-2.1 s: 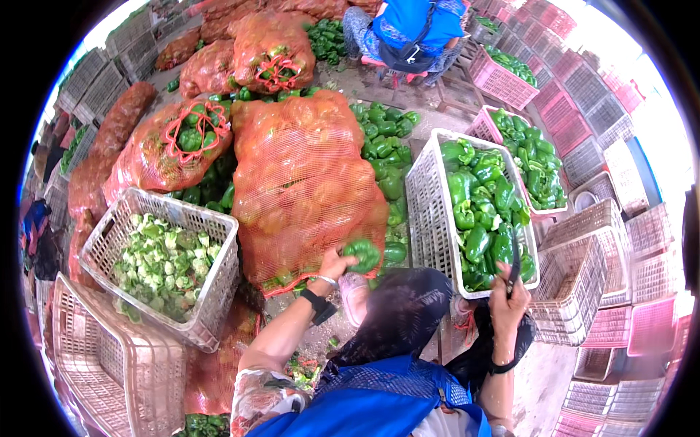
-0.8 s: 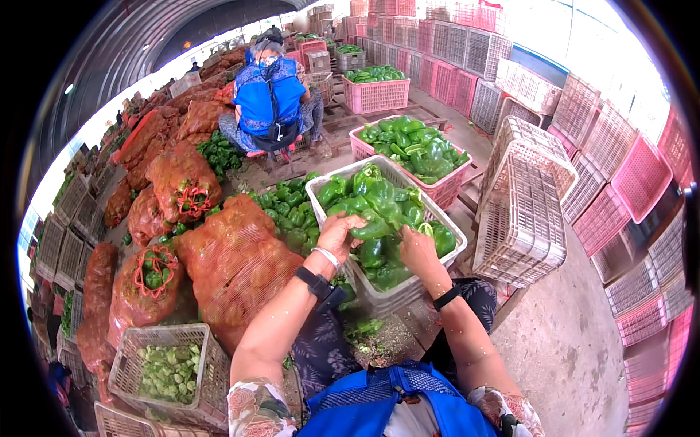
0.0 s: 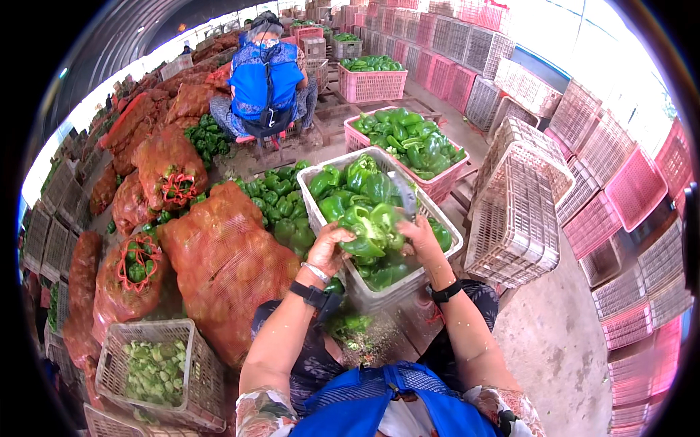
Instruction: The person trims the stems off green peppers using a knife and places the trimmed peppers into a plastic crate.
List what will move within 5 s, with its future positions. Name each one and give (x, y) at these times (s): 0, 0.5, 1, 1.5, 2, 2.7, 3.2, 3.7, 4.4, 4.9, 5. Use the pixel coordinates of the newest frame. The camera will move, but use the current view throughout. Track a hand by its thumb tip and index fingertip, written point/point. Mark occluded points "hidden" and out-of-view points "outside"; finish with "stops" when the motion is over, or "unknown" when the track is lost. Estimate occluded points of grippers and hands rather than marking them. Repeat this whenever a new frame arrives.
curved knife: (411, 206) (437, 201) (415, 200) (370, 218) (390, 230) (448, 213) (424, 209) (407, 209) (464, 213) (248, 208) (330, 196)
green bell pepper: (370, 232) (348, 234) (329, 235) (352, 244) (366, 233) (326, 189) (383, 232) (377, 236) (354, 192) hidden hidden
left hand: (350, 234)/(353, 226) (323, 233)/(340, 215) (314, 234)/(327, 214) (346, 242)/(351, 222) (362, 241)/(349, 220) (347, 193)/(337, 181) (377, 225)/(376, 226) (379, 220)/(384, 220) (373, 187)/(350, 179) (257, 331)/(258, 333) (277, 323)/(277, 325)
right hand: (395, 225)/(389, 218) (432, 218)/(413, 216) (408, 215)/(419, 210) (358, 254)/(360, 245) (373, 249)/(377, 242) (419, 232)/(417, 226) (396, 225)/(396, 224) (386, 229)/(390, 229) (457, 196)/(450, 196) (248, 249)/(243, 238) (315, 220)/(313, 212)

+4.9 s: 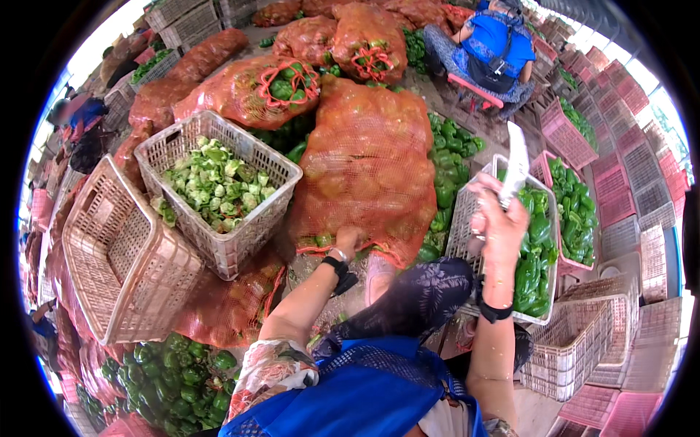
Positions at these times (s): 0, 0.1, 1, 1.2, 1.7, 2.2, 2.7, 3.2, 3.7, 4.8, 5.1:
curved knife: (514, 168) (549, 221) (455, 175) (404, 160) (407, 180) (415, 187) (439, 174) (481, 252) (501, 266) (559, 281) (582, 300)
green bell pepper: hidden hidden hidden hidden hidden hidden (377, 259) (460, 219) (505, 232) (509, 258) (493, 222)
large orange mesh sack of peppers: (366, 169) (366, 169) (381, 165) (388, 161) (381, 167) stops
left hand: (358, 229)/(358, 231) (374, 238)/(373, 240) (383, 195)/(395, 193) (384, 188)/(397, 180) (396, 233)/(400, 227) (393, 224)/(395, 220) (372, 252)/(377, 250) (461, 233)/(459, 200) (504, 256)/(503, 209) (512, 245)/(524, 246) (489, 202)/(507, 205)
right hand: (484, 191)/(483, 178) (525, 223)/(526, 215) (448, 208)/(450, 197) (398, 193)/(401, 186) (408, 211)/(408, 209) (414, 216)/(416, 214) (438, 193)/(436, 191) (482, 272)/(492, 246) (499, 280)/(509, 264) (534, 294)/(531, 283) (558, 292)/(572, 294)

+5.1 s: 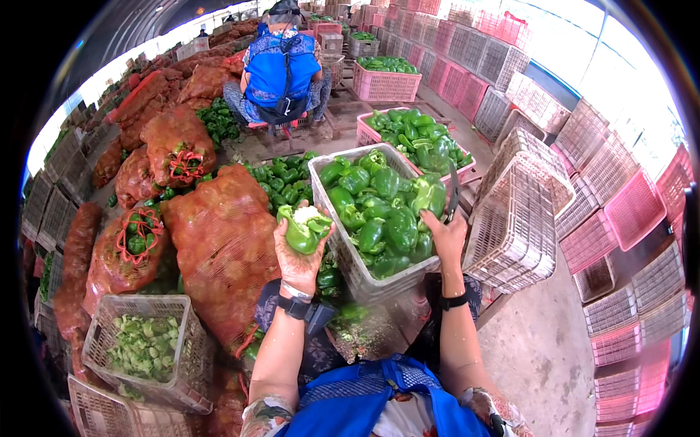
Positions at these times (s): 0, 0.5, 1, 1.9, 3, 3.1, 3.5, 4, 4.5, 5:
curved knife: (453, 194) (420, 185) (357, 239) (485, 216) (202, 218) (194, 242) (397, 189) (396, 214) (394, 222) (353, 218)
green bell pepper: (304, 228) (319, 239) (345, 257) (325, 213) hidden hidden hidden hidden hidden hidden
green bell pepper: hidden hidden hidden hidden hidden hidden hidden hidden (268, 322) (328, 254)
left hand: (284, 219)/(305, 204) (302, 227)/(317, 214) (345, 242)/(345, 230) (331, 198)/(320, 190) (275, 323)/(276, 325) (265, 339)/(266, 339) (283, 336)/(278, 330) (287, 326)/(281, 319) (272, 328)/(266, 318) (312, 276)/(325, 247)
right hand: (422, 213)/(440, 200) (398, 209)/(401, 200) (355, 268)/(354, 243) (463, 237)/(460, 225) (216, 261)/(211, 248) (211, 279)/(205, 266) (378, 211)/(376, 196) (383, 238)/(379, 229) (377, 240)/(374, 232) (348, 251)/(337, 233)

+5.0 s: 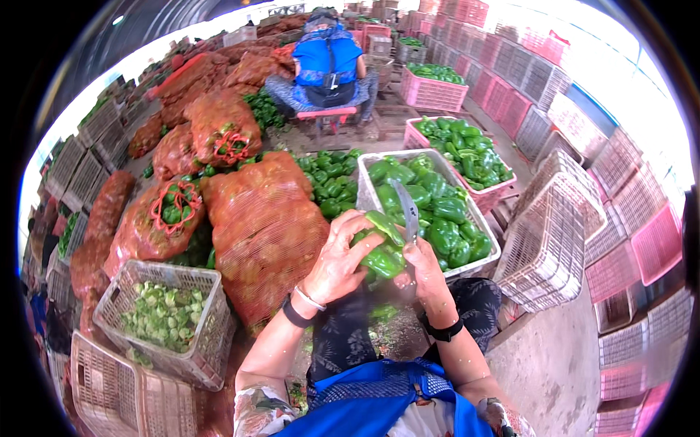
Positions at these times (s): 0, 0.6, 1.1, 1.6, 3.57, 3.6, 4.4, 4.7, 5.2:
curved knife: (409, 214) (446, 219) (479, 255) (494, 276) (459, 244) (460, 241) (439, 233) (456, 225) (491, 222)
green bell pepper: (381, 246) (406, 238) (434, 234) (492, 257) (431, 248) (432, 248) (423, 270) (422, 275) (413, 259)
left hand: (361, 265)/(381, 237) (392, 247)/(396, 214) (432, 258)/(420, 205) (499, 284)/(496, 233) (435, 259)/(428, 221) (434, 257)/(427, 222) (427, 264)/(426, 244) (422, 268)/(425, 251) (396, 245)/(410, 233)
right hand: (402, 245)/(390, 228) (422, 252)/(424, 218) (464, 266)/(470, 244) (490, 290)/(501, 274) (458, 257)/(466, 248) (462, 255)/(470, 246) (429, 264)/(436, 241) (432, 261)/(434, 252) (459, 245)/(460, 239)

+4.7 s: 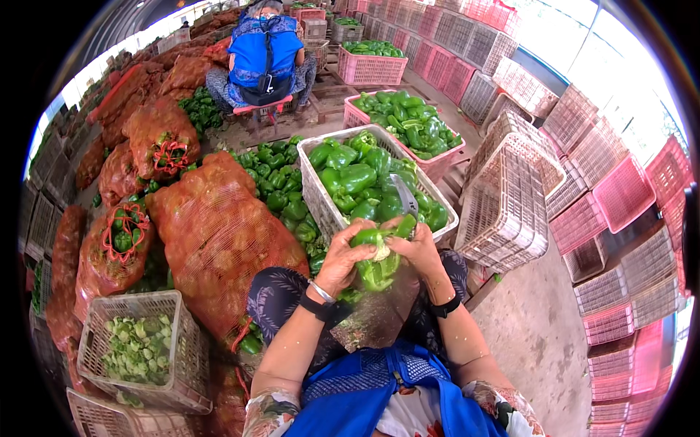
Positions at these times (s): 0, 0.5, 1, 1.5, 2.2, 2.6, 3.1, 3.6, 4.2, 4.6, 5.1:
curved knife: (406, 199) (443, 190) hidden hidden (412, 181) (398, 196) (391, 202) (400, 201) (514, 206) (533, 244) (517, 213)
green bell pepper: (377, 257) (365, 242) (321, 225) (345, 243) (349, 232) (366, 241) (367, 240) (371, 249) (363, 164) (364, 152) hidden
left hand: (376, 250)/(376, 231) (344, 231)/(357, 216) (300, 219)/(308, 204) (341, 227)/(343, 216) (345, 221)/(336, 202) (369, 227)/(364, 215) (365, 224)/(362, 220) (376, 239)/(372, 226) (370, 149)/(360, 139) (389, 173)/(386, 158) (328, 122)/(331, 111)
right hand: (386, 240)/(386, 230) (412, 220)/(412, 213) (381, 191)/(395, 165) (346, 243)/(357, 226) (390, 201)/(387, 194) (379, 221)/(376, 212) (370, 225)/(381, 212) (384, 234)/(381, 224) (482, 210)/(488, 202) (499, 241)/(505, 232) (499, 209)/(498, 210)

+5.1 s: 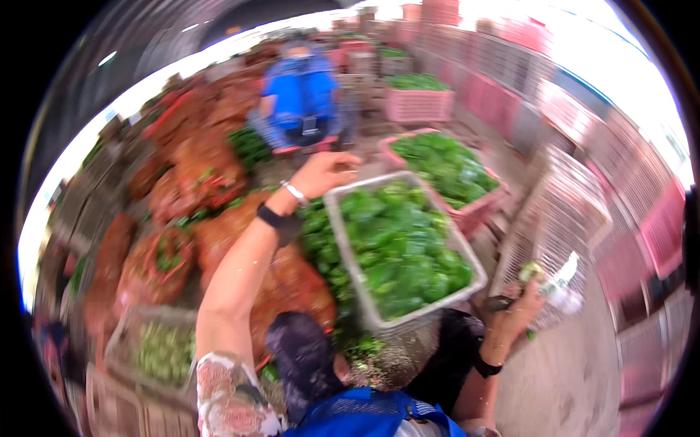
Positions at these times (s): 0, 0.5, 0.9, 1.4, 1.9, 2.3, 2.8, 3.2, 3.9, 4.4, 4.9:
curved knife: (552, 282) (232, 165) (293, 223) (410, 259) (412, 265) (339, 301) (374, 265) (429, 257) (427, 257) (474, 256) (520, 266)
green bell pepper: hidden hidden hidden hidden (313, 355) (279, 277) (343, 253) (350, 260) (374, 298) (398, 274) (475, 274)
left hand: (355, 177)/(360, 165) (219, 325)/(217, 312) (280, 363)/(278, 363) (314, 350)/(307, 341) (311, 355)/(308, 348) (291, 291)/(261, 261) (351, 272)/(325, 241) (359, 274)/(338, 237) (359, 294)/(374, 264) (352, 260)/(359, 243) (415, 252)/(414, 234)
right hand: (533, 277)/(532, 277) (217, 220)/(220, 213) (288, 258)/(284, 240) (394, 281)/(393, 271) (396, 292)/(392, 281) (338, 314)/(335, 295) (372, 289)/(374, 276) (406, 284)/(412, 258) (394, 297)/(403, 268) (453, 279)/(444, 268) (494, 273)/(496, 262)

